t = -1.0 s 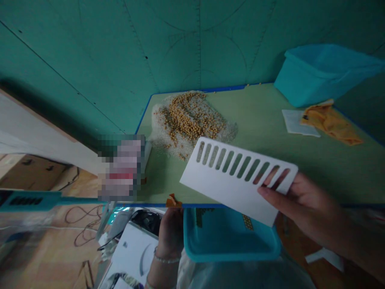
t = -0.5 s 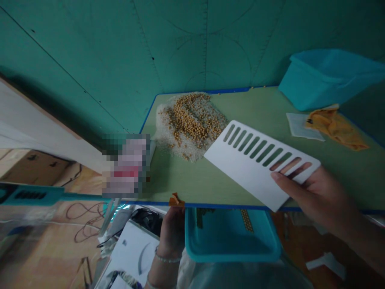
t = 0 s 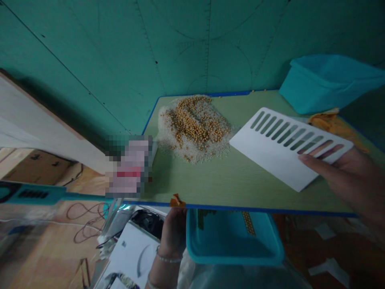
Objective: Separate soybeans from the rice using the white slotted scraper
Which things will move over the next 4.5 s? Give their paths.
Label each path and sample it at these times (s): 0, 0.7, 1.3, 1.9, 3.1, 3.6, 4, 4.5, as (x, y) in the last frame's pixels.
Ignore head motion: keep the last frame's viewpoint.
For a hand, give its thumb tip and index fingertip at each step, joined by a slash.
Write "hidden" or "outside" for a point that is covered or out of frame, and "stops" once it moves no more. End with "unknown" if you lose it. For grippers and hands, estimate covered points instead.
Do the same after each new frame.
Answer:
white slotted scraper: (288, 148) (246, 131) (252, 143) (261, 156) (280, 166) (275, 181) (278, 178) (265, 152)
left hand: (187, 207)/(189, 200) (185, 205)/(187, 199) (187, 207)/(187, 199) (187, 206)/(189, 200) (186, 204)/(189, 199) (189, 205)/(189, 202) (190, 206)/(189, 206) (185, 208)/(185, 207)
right hand: (296, 155)/(294, 148) (264, 132)/(265, 131) (272, 145)/(270, 142) (278, 157)/(280, 155) (296, 170)/(297, 159) (296, 182)/(296, 171) (296, 179)/(294, 169) (279, 156)/(280, 140)

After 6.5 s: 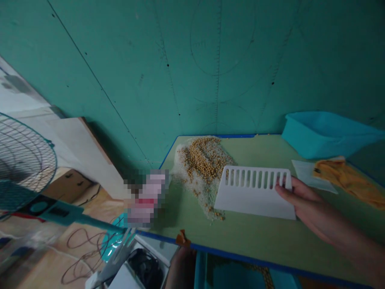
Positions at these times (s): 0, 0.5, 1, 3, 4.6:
white slotted scraper: (255, 191) (256, 191) (257, 193) (256, 197) (251, 205)
right hand: (274, 186)/(272, 182) (274, 184)/(272, 183) (273, 187)/(271, 183) (268, 190)/(268, 184) (265, 197)/(263, 190)

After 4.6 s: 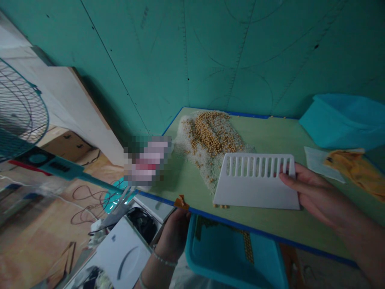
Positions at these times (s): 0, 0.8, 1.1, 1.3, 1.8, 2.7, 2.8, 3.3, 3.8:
white slotted scraper: (257, 181) (255, 188) (257, 194) (257, 196) (260, 204) (244, 167) (244, 168) (239, 174) (242, 171)
teal plastic tub with soybeans: (234, 252) (231, 252) (231, 252) (230, 252) (230, 248) (218, 243) stops
left hand: (194, 207)/(195, 209) (191, 205)/(194, 207) (191, 203)/(194, 207) (189, 205)/(194, 206) (187, 203)/(190, 206) (181, 204)/(184, 203) (181, 203)/(185, 202) stops
right hand: (277, 173)/(272, 169) (274, 182)/(269, 176) (275, 189)/(273, 189) (277, 194)/(274, 190) (284, 201)/(281, 196) (260, 161)/(262, 156) (261, 161)/(262, 156) (257, 171)/(256, 163) (259, 167)/(260, 162)

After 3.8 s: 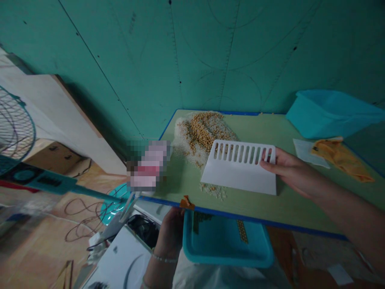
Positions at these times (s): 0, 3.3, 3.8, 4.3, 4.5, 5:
white slotted scraper: (241, 166) (243, 174) (240, 183) (240, 185) (240, 186) (247, 178)
right hand: (255, 161)/(256, 157) (258, 171)/(260, 165) (257, 177)/(254, 169) (258, 177)/(254, 173) (259, 180)/(253, 174) (266, 172)/(264, 165)

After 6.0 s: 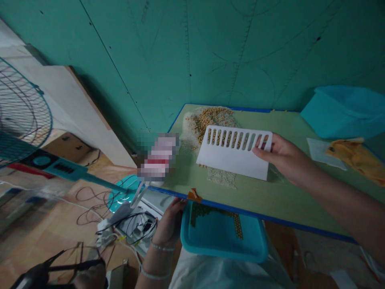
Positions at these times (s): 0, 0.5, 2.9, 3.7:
white slotted scraper: (235, 152) (232, 157) (231, 166) (249, 173)
right hand: (249, 149)/(253, 144) (248, 153)/(250, 147) (247, 160)/(251, 156) (267, 169)/(265, 165)

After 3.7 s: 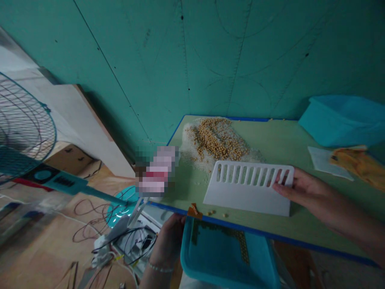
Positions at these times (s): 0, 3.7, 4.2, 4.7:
white slotted scraper: (250, 187) (253, 130) (240, 133) (238, 141)
right hand: (269, 183)/(267, 178) (267, 129)/(268, 124) (253, 132)/(254, 126) (250, 140)/(252, 136)

